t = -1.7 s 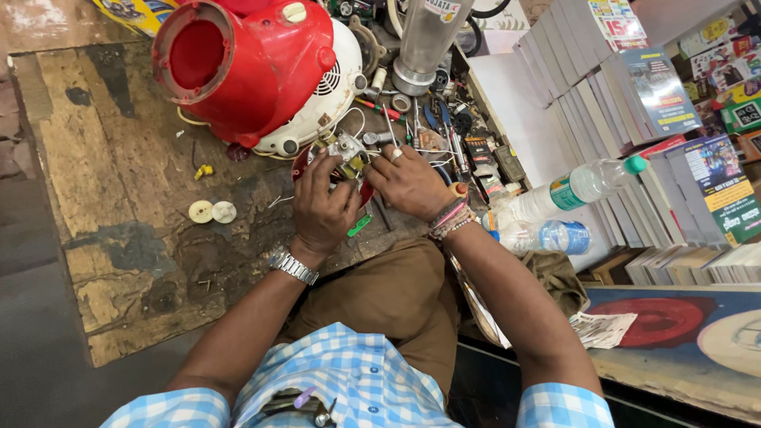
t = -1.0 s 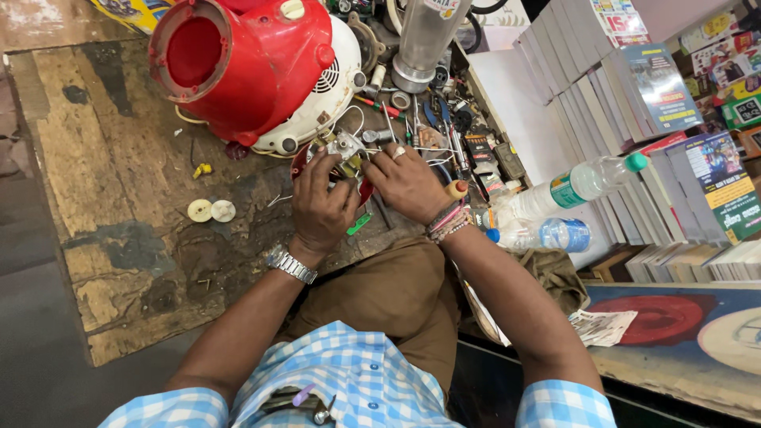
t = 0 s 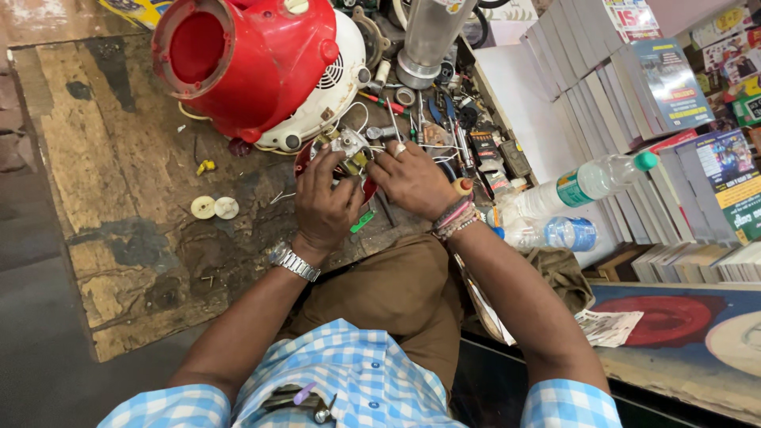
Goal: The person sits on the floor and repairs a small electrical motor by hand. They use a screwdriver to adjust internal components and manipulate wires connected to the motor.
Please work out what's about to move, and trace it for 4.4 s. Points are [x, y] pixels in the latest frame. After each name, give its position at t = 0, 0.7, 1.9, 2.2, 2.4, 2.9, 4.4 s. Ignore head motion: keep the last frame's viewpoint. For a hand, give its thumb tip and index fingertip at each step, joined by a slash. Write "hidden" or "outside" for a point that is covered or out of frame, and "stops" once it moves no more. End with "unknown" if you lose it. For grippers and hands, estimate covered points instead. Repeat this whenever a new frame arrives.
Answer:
small electric motor with red base and white wires: [341, 160] [341, 159] [344, 157] [345, 159] [344, 159] [346, 157] [352, 183]
left hand: [357, 185]/[350, 182] [352, 183]/[346, 181] [359, 171]/[352, 162] [359, 172]/[350, 167] [358, 171]/[349, 168] [360, 170]/[352, 162] [358, 152]/[355, 146]
right hand: [381, 180]/[371, 165] [365, 167]/[368, 160] [367, 164]/[372, 159] [376, 177]/[375, 169] [371, 175]/[369, 167] [369, 173]/[365, 162] [380, 186]/[379, 176]

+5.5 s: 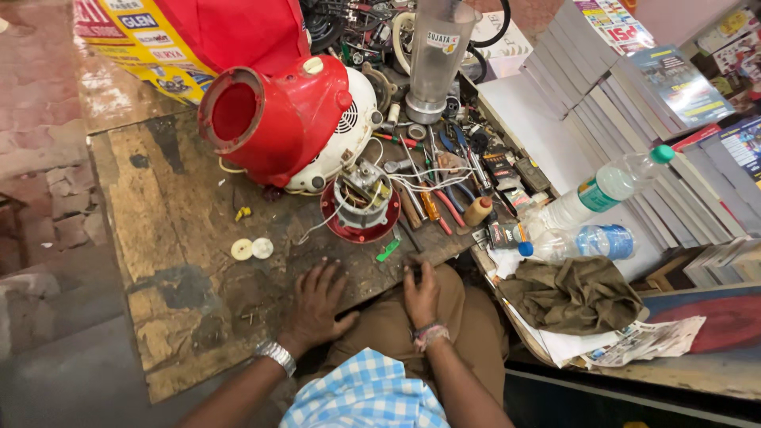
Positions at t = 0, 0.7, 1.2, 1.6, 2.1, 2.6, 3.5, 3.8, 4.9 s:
small electric motor with red base and white wires: [361, 200] [361, 200] [361, 200] [364, 197] [366, 180] stops
small green-handled blade: [388, 250] [388, 250] [388, 250] [388, 250] [388, 250] [388, 250] [388, 250] [392, 235] [426, 202]
left hand: [358, 314]/[346, 270] [353, 315]/[337, 280] [350, 291]/[312, 250] [350, 228]/[314, 193] [310, 221]/[291, 211] [331, 225]/[337, 221] [349, 213]/[351, 209] [363, 208]/[364, 207] [361, 199]/[364, 192]
right hand: [407, 269]/[412, 258] [400, 274]/[406, 264] [406, 253]/[409, 245] [399, 253]/[401, 243] [375, 225]/[388, 216] [364, 252]/[364, 238] [384, 257]/[397, 253] [397, 248]/[398, 247] [409, 193]/[403, 180]

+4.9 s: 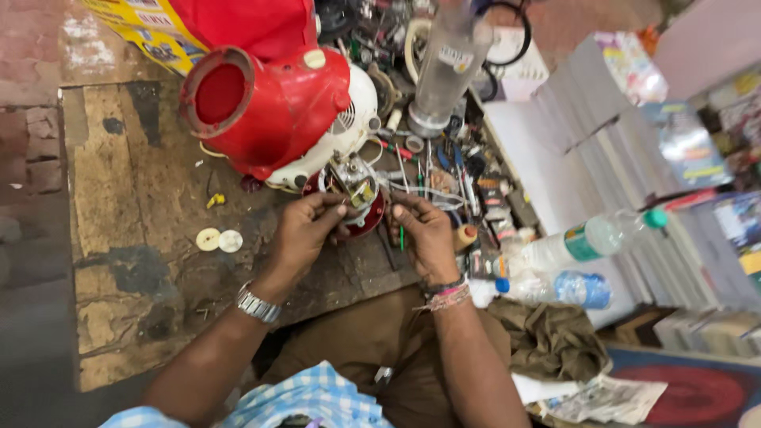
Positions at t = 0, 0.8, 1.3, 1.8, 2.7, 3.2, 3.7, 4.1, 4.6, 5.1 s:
small green-handled blade: [402, 235] [404, 233] [405, 231] [383, 240] hidden hidden hidden hidden [400, 250] [410, 238]
left hand: [344, 206]/[349, 199] [358, 208]/[360, 208] [353, 210]/[353, 211] [355, 205]/[356, 204] [368, 170]/[376, 164] [367, 180]/[377, 174] [372, 178]/[384, 172] [375, 172]/[383, 163] [351, 202]/[353, 200] [358, 217]/[358, 215]
right hand: [395, 208]/[391, 193] [371, 214]/[368, 201] [415, 183]/[408, 178] [367, 211]/[360, 200] [373, 192]/[398, 168] [366, 200]/[391, 194] [365, 202]/[396, 183] [410, 197]/[425, 197] [385, 216]/[374, 200] [396, 203]/[390, 198]

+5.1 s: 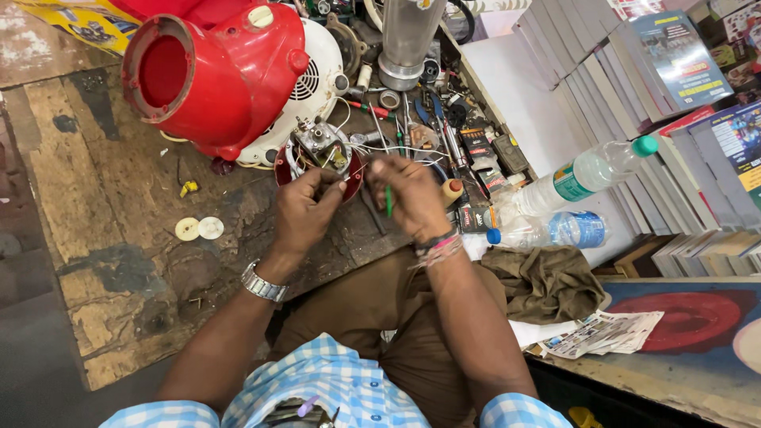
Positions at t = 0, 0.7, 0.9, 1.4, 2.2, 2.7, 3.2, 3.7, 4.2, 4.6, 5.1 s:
small green-handled blade: [389, 200] [366, 205] [404, 177] [382, 227] [382, 230] hidden hidden hidden [376, 211] [380, 213] [361, 214]
left hand: [340, 185]/[340, 182] [323, 174]/[332, 176] [323, 176]/[325, 179] [343, 184]/[344, 188] [357, 198]/[347, 196] [339, 183]/[343, 184] [330, 176]/[333, 175] [350, 198]/[344, 190] [329, 171]/[330, 169] [339, 176]/[339, 174] [317, 171]/[318, 175]
right hand: [378, 165]/[372, 161] [351, 176]/[339, 164] [404, 135]/[401, 131] [352, 179]/[354, 188] [362, 171]/[366, 199] [356, 180]/[355, 184] [404, 136]/[400, 165] [398, 146]/[395, 169] [359, 181]/[344, 168] [366, 167]/[357, 163] [341, 180]/[329, 166]

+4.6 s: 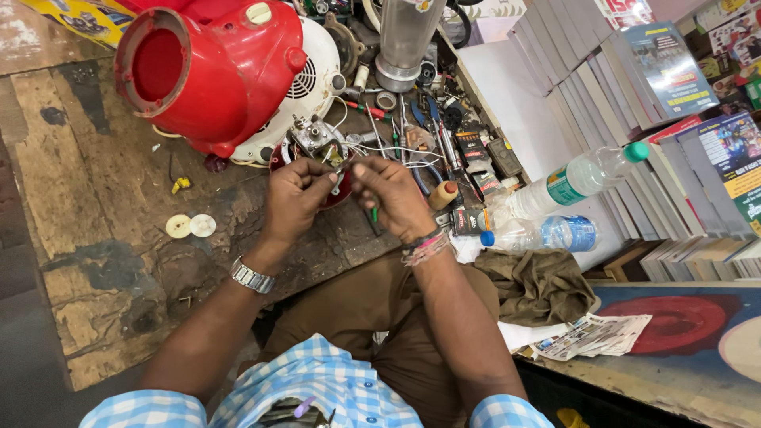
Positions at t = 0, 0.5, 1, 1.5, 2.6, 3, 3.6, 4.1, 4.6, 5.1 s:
small green-handled blade: [375, 214] [356, 215] [418, 185] [475, 170] [395, 200] [393, 198] [423, 209] [398, 210] [395, 204] [389, 195]
left hand: [334, 176]/[334, 174] [312, 170]/[313, 174] [222, 153]/[221, 148] [393, 241]/[396, 220] [355, 160]/[357, 156] [360, 165]/[363, 161] [366, 171]/[374, 156] [362, 171]/[359, 165] [359, 170]/[363, 166] [354, 160]/[357, 158]
right hand: [361, 168]/[352, 163] [336, 180]/[324, 165] [443, 137]/[433, 126] [520, 131]/[517, 121] [385, 161]/[375, 146] [381, 162]/[372, 151] [419, 171]/[408, 147] [383, 172]/[373, 160] [380, 169]/[374, 161] [381, 163]/[372, 148]

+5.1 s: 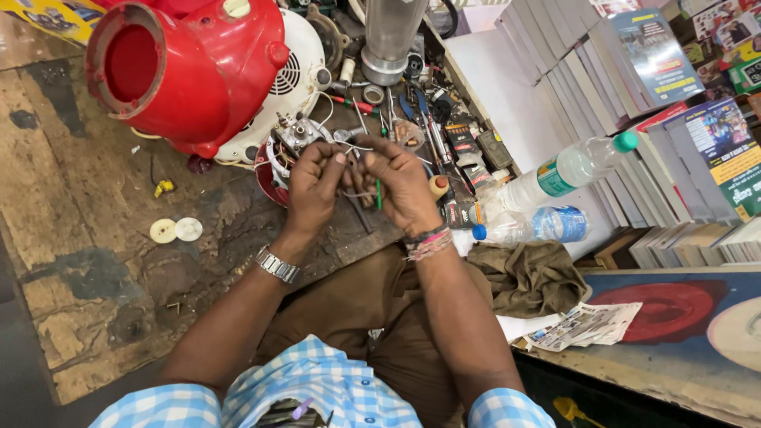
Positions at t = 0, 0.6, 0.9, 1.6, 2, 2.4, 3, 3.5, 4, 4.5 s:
small green-handled blade: [379, 191] [406, 173] hidden hidden hidden hidden hidden [385, 194] [383, 180] [391, 173]
left hand: [342, 157]/[345, 154] [339, 157]/[344, 150] [344, 136]/[349, 128] [347, 156]/[349, 147] [350, 155]/[351, 145] [351, 154]/[353, 145] [353, 158]/[351, 152] [333, 149]/[337, 157] [339, 148]/[342, 156] [345, 147]/[347, 155]
right hand: [370, 159]/[361, 143] [408, 143]/[401, 143] [371, 162]/[394, 137] [352, 166]/[370, 157] [369, 174]/[384, 164] [352, 171]/[377, 149] [401, 145]/[400, 136] [363, 167]/[358, 142] [364, 145]/[356, 137] [389, 135]/[381, 126]

